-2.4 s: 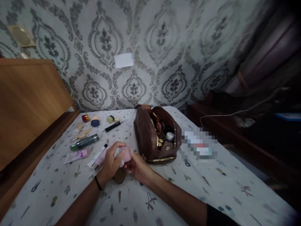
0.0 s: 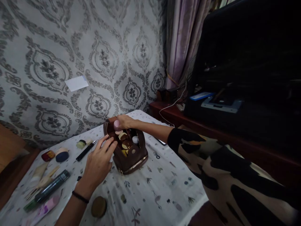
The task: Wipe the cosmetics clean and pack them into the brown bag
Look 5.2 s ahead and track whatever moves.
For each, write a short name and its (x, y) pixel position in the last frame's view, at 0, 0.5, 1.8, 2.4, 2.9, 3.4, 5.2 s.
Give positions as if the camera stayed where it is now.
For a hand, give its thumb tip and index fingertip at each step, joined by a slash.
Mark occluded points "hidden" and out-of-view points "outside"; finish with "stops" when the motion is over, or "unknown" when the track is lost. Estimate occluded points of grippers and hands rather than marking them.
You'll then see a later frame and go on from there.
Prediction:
white wipe: hidden hidden hidden hidden hidden (96, 161) (59, 164)
beige jar with navy lid: (62, 155) (62, 155) (62, 155) (62, 155) (62, 155) (62, 155) (69, 155)
left hand: (105, 156)/(117, 142) (106, 156)/(118, 142) (106, 156)/(117, 142) (106, 156)/(117, 142) (108, 158)/(118, 142) (91, 161)/(99, 146) (65, 152)/(63, 152)
right hand: (118, 130)/(118, 123) (116, 132)/(116, 123) (116, 130)/(114, 129) (114, 133)/(115, 135) (115, 132)/(115, 133) (112, 133)/(111, 135) (92, 178)/(88, 171)

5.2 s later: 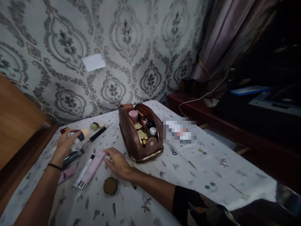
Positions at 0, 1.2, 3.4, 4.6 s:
white wipe: (75, 142) (106, 157) (96, 158) (98, 166)
beige jar with navy lid: (83, 135) hidden (112, 156) (109, 162)
left hand: (81, 132)/(79, 131) (109, 152)/(106, 143) (95, 153)/(101, 146) (103, 154)/(105, 152)
right hand: (105, 160)/(101, 153) (104, 166)/(103, 152) (104, 168)/(109, 153) (102, 175)/(107, 150)

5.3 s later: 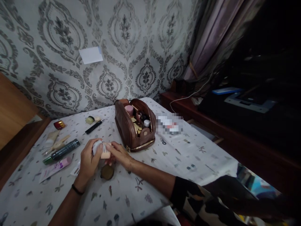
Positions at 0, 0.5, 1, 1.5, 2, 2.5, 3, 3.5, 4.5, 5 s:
white wipe: (98, 148) (97, 148) (91, 154) (95, 148) (99, 142) (108, 140) (101, 147) (105, 144) (101, 145) (101, 144)
beige jar with navy lid: (106, 153) (106, 151) (100, 150) (104, 143) (107, 147) (110, 145) (110, 146) (109, 147) (110, 143) (109, 143)
left hand: (101, 144)/(101, 141) (98, 143)/(100, 141) (90, 140)/(91, 136) unknown
right hand: (105, 145)/(106, 148) (106, 144)/(106, 147) (106, 147)/(105, 146) (103, 152)/(109, 138) (101, 155)/(107, 144) (109, 138)/(102, 147) (109, 140)/(106, 144) (109, 142)/(105, 144) (112, 138)/(110, 138) (110, 141)/(109, 137)

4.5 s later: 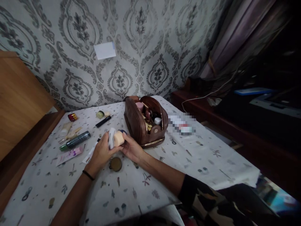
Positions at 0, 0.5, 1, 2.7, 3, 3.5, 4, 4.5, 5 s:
white wipe: (111, 138) (112, 137) (112, 138) (109, 137) (109, 136) (104, 136) (106, 136) (112, 138) (111, 137)
left hand: (120, 145)/(112, 136) (120, 144)/(115, 135) (118, 142)/(112, 137) (111, 134)/(115, 141) (114, 136)/(115, 135) (111, 135)/(112, 131) (112, 136)/(113, 132) (118, 140)/(116, 133) (119, 141)/(115, 131)
right hand: (122, 133)/(120, 133) (121, 135)/(119, 131) (121, 134)/(120, 132) (116, 140)/(120, 134) (115, 141)/(121, 131) (115, 141)/(118, 133) (115, 142)/(118, 136) (122, 131)/(114, 141) (121, 131)/(117, 136)

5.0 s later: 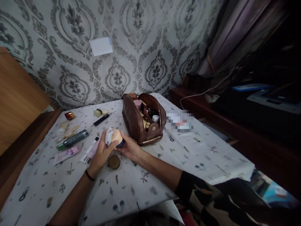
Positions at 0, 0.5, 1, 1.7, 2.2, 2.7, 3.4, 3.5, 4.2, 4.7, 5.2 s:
white wipe: (109, 136) (106, 135) (113, 138) (107, 138) (106, 146) (103, 150) (103, 147) (104, 149) (102, 147) (101, 147) (103, 146)
beige jar with navy lid: (118, 138) (116, 138) (117, 139) (115, 141) (113, 145) (111, 145) (112, 145) (113, 145) (111, 147) stops
left hand: (116, 139)/(112, 129) (112, 135)/(111, 129) (117, 141)/(116, 129) (111, 135)/(112, 137) (110, 134)/(109, 141) (106, 130)/(108, 138) (103, 129)/(109, 139) (107, 131)/(109, 141) (108, 132)/(106, 135) (100, 131)/(101, 129) (106, 133)/(104, 138)
right hand: (119, 129)/(115, 134) (118, 130)/(112, 136) (118, 133)/(117, 135) (109, 144)/(111, 137) (109, 152)/(108, 136) (107, 155)/(110, 135) (109, 154)/(110, 137) (109, 154)/(109, 137) (106, 157)/(109, 137) stops

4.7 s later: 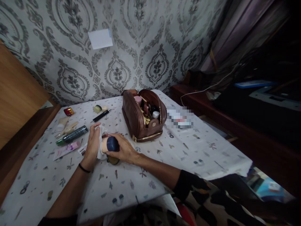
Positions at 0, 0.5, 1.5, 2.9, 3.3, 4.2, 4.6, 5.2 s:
white wipe: (101, 143) (103, 142) (109, 134) (103, 133) (103, 146) (108, 142) stops
beige jar with navy lid: (110, 144) (111, 144) (114, 139) (105, 145) (109, 137) (143, 93) (142, 98) (140, 101)
left hand: (100, 127)/(101, 125) (106, 129)/(104, 134) (111, 131)/(112, 133) (99, 125)/(98, 138) (104, 125)/(109, 138) (103, 125)/(105, 140) (105, 127)/(108, 136) (105, 128)/(106, 131)
right hand: (106, 154)/(107, 135) (106, 153)/(108, 135) (107, 146)/(112, 134) (106, 152)/(103, 138) (109, 145)/(108, 131) (141, 103)/(147, 84) (145, 103)/(140, 93) (143, 102)/(139, 100)

